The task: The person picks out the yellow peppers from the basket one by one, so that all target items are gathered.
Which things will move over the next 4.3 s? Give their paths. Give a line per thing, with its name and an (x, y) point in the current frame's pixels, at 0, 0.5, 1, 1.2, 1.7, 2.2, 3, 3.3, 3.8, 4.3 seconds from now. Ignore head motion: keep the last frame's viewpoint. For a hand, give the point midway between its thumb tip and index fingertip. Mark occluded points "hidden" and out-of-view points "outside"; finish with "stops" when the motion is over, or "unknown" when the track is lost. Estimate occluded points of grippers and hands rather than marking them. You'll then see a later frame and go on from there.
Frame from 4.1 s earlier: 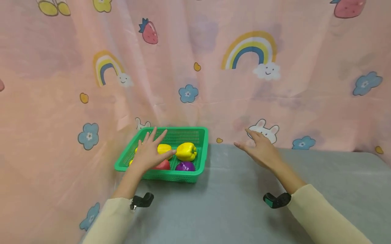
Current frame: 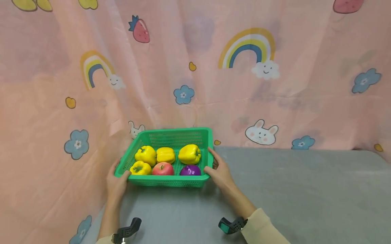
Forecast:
green plastic basket: (168, 156) (178, 153) (197, 151) (208, 151) (236, 151) (253, 152) (256, 157) stops
yellow bell pepper: (189, 155) (199, 151) (217, 148) (227, 148) (252, 149) (267, 150) (269, 155) stops
yellow bell pepper: (141, 169) (150, 165) (167, 162) (176, 163) (202, 166) (218, 165) (221, 170) stops
left hand: (130, 164) (141, 159) (159, 155) (167, 157) (192, 160) (208, 158) (208, 148) (210, 151) stops
right hand: (212, 157) (225, 153) (249, 153) (260, 152) (293, 154) (310, 155) (313, 160) (312, 159) (314, 155) (304, 138)

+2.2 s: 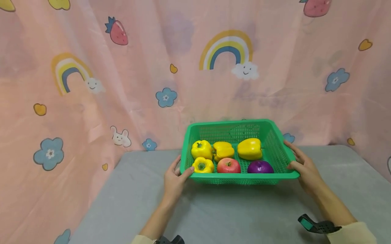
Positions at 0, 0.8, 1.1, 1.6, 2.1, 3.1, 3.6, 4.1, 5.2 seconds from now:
left hand: (192, 160) (193, 150) (194, 152) stops
right hand: (290, 152) (293, 156) (292, 156) (294, 152) (283, 136) (257, 138) (255, 144) (253, 149) (250, 139)

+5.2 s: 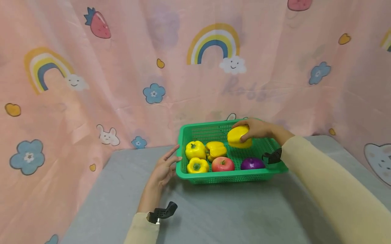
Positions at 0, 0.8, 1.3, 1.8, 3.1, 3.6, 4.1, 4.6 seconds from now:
yellow bell pepper: (239, 137) (259, 131) (267, 130) (277, 130) (288, 130) (283, 130) (283, 129) (287, 127)
right hand: (240, 134) (258, 126) (267, 125) (276, 124) (291, 124) (288, 124) (287, 124) (290, 123)

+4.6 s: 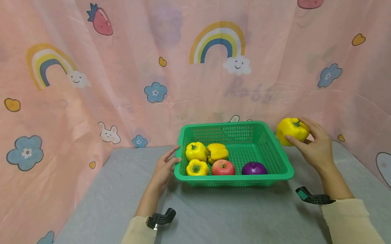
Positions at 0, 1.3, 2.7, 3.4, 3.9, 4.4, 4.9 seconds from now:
yellow bell pepper: (292, 131) (294, 140) (289, 145) stops
right hand: (296, 127) (297, 135) (291, 141) (294, 139) (301, 133) (299, 125) (284, 125)

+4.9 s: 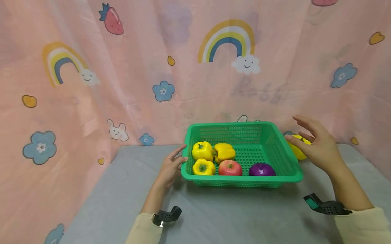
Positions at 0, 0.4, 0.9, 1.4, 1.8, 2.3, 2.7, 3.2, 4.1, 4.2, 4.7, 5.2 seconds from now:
yellow bell pepper: (204, 168) (204, 168) (204, 168) (204, 168) (204, 168) (204, 168) (203, 167) (204, 164) (205, 163) (205, 162) (206, 158) (214, 152)
right hand: (294, 127) (273, 132) (245, 142) (223, 148) (213, 155) (208, 158) (205, 162) (205, 162) (207, 162) (206, 161) (207, 157) (217, 151)

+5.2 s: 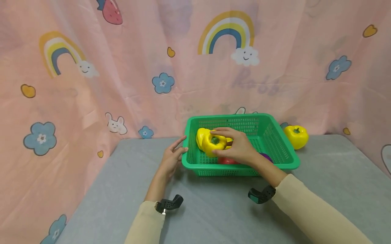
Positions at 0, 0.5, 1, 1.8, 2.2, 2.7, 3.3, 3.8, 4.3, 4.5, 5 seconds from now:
yellow bell pepper: (214, 144) (235, 137) (266, 130) (296, 124) (310, 120) (322, 122) (326, 127) (325, 134) (322, 139) (321, 140) (319, 141)
right hand: (217, 143) (239, 135) (272, 127) (302, 120) (316, 117) (327, 117) (331, 122) (329, 128) (325, 134) (323, 135) (322, 135)

